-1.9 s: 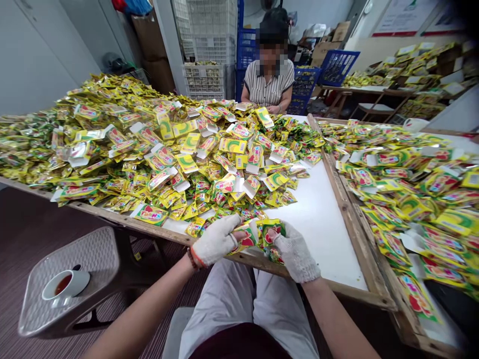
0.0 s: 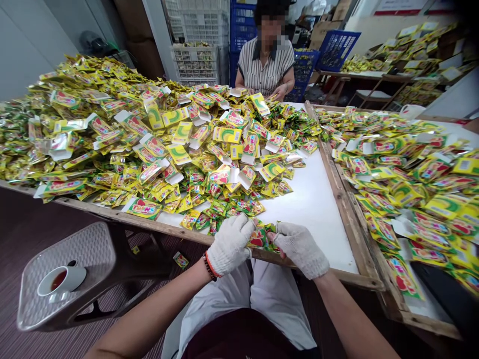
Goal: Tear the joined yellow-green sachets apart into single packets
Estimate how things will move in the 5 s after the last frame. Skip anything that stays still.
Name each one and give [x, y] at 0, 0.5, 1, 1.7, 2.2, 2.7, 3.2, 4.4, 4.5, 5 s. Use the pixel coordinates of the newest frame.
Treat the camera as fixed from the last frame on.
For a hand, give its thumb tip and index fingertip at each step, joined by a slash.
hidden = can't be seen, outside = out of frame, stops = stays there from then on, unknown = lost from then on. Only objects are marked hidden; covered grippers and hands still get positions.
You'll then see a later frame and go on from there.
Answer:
left hand: [244, 244]/[255, 222] [247, 247]/[255, 224] [242, 245]/[256, 223] [255, 234]/[246, 210] [262, 243]/[252, 226] [262, 235]/[252, 223] [255, 204]/[250, 204] [279, 226]/[265, 229] [279, 227]/[267, 229] [244, 187]/[247, 180]
right hand: [269, 232]/[278, 245] [268, 230]/[278, 242] [272, 243]/[265, 238] [268, 241]/[263, 245] [267, 252]/[259, 257] [267, 242]/[269, 247] [352, 214]/[352, 208] [284, 231]/[283, 232] [284, 227]/[282, 218] [288, 220]/[285, 216]

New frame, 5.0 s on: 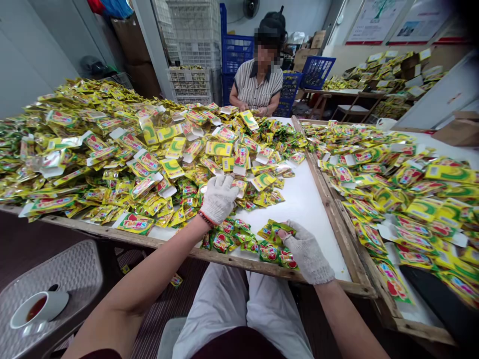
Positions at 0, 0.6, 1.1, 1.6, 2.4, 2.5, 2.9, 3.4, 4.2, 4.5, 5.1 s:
yellow-green printed carton: [213, 187] [250, 225] [260, 234] [262, 241] [259, 244] [260, 244] [264, 245] [258, 247] hidden hidden hidden
bunch of yellow-green sachets: [275, 232] [296, 235] [293, 229] [279, 237] [272, 241] hidden hidden hidden hidden hidden hidden
bunch of yellow-green sachets: hidden hidden hidden hidden hidden hidden hidden hidden hidden [268, 200] [268, 212]
left hand: [235, 199]/[238, 192] [246, 233]/[261, 224] [258, 246]/[256, 217] [255, 251]/[256, 230] [252, 254]/[252, 231] [253, 254]/[252, 230] [263, 259]/[257, 226] [260, 252]/[251, 232] [205, 219]/[206, 219] [190, 222]/[184, 221] [210, 219]/[204, 221]
right hand: [279, 229]/[276, 226] [299, 233]/[298, 231] [296, 227]/[296, 226] [279, 236]/[278, 231] [272, 242]/[266, 236] [273, 243]/[266, 236] [269, 245]/[263, 249] [270, 248]/[270, 260] [368, 204]/[341, 191] [268, 197]/[268, 196] [268, 217]/[273, 217]

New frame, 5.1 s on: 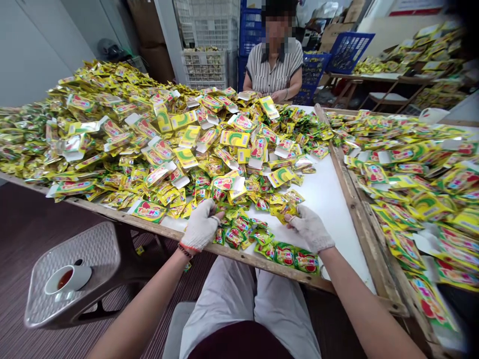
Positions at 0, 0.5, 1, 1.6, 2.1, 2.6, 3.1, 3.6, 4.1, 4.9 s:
yellow-green printed carton: [226, 182] [226, 182] [226, 182] [222, 179] [238, 203] [257, 231] [266, 241] [269, 246] [273, 242] hidden
bunch of yellow-green sachets: [285, 210] [263, 236] [265, 237] [270, 234] [273, 229] [284, 237] [287, 238] [283, 244] hidden hidden
left hand: [224, 213]/[217, 214] [259, 235]/[254, 232] [266, 235]/[258, 239] [228, 194]/[231, 174] unknown
right hand: [284, 215]/[290, 216] [269, 235]/[272, 236] [271, 236]/[273, 239] [271, 230]/[272, 224] [273, 226]/[274, 220] [282, 233]/[280, 226] [283, 234]/[279, 230] [286, 241]/[280, 241] [282, 246]/[282, 261] [350, 205]/[343, 200]

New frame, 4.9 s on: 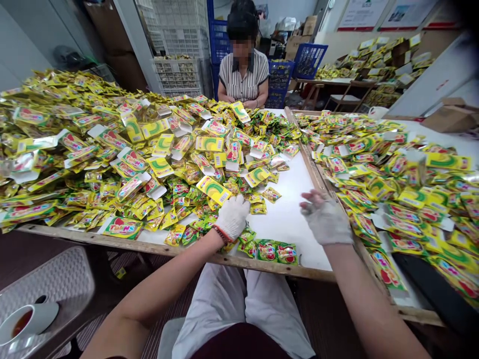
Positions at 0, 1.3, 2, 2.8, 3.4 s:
yellow-green printed carton: [214, 189] [214, 189] [214, 189] [239, 222] [243, 239]
bunch of yellow-green sachets: hidden [256, 230] [262, 232] [263, 227] [267, 229]
left hand: [244, 211]/[246, 209] [254, 227]/[246, 226] [255, 226]/[249, 229] [236, 230]/[231, 204] [242, 251]/[237, 227]
right hand: [314, 196]/[310, 193] [259, 232]/[266, 225] [260, 233]/[257, 225] [262, 224]/[257, 219] [265, 225]/[264, 224]

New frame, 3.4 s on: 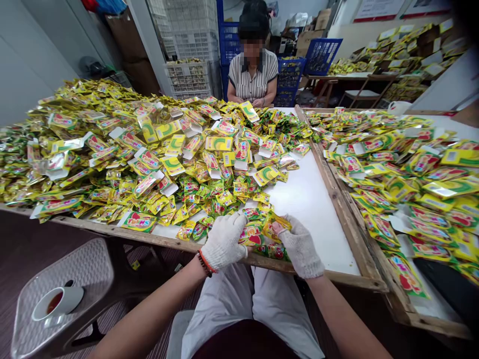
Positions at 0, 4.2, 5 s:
left hand: [250, 247]/[245, 224] [264, 209]/[254, 208] [262, 206]/[254, 207]
right hand: [273, 223]/[272, 222] [270, 206]/[272, 206] [266, 203]/[268, 207]

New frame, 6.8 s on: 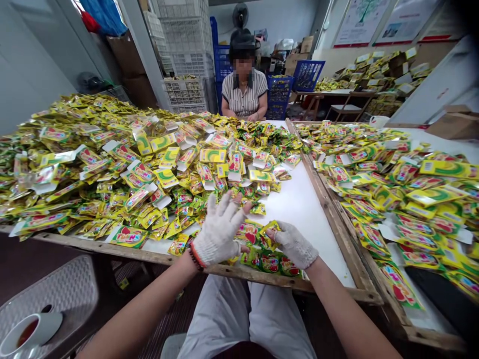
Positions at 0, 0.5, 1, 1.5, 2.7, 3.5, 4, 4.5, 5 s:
yellow-green printed carton: [247, 233] [256, 240] [259, 246] [261, 249] [257, 249] [254, 250] [256, 252] [347, 199] hidden
bunch of yellow-green sachets: [270, 232] [276, 234] [270, 234] [273, 244] hidden hidden hidden hidden hidden
left hand: [247, 242]/[247, 206] [256, 252]/[249, 234] [252, 255]/[254, 238] [252, 258]/[258, 234] [259, 253]/[249, 223] [254, 246]/[247, 240] [255, 248]/[246, 235] [228, 216]/[227, 211] [221, 214]/[217, 209]
right hand: [266, 230]/[267, 234] [276, 224]/[278, 230] [268, 227]/[270, 232] [273, 241]/[273, 244] [270, 249]/[263, 248] [269, 249]/[267, 243] [265, 252]/[267, 261] [337, 221]/[324, 221] [258, 206]/[259, 197]

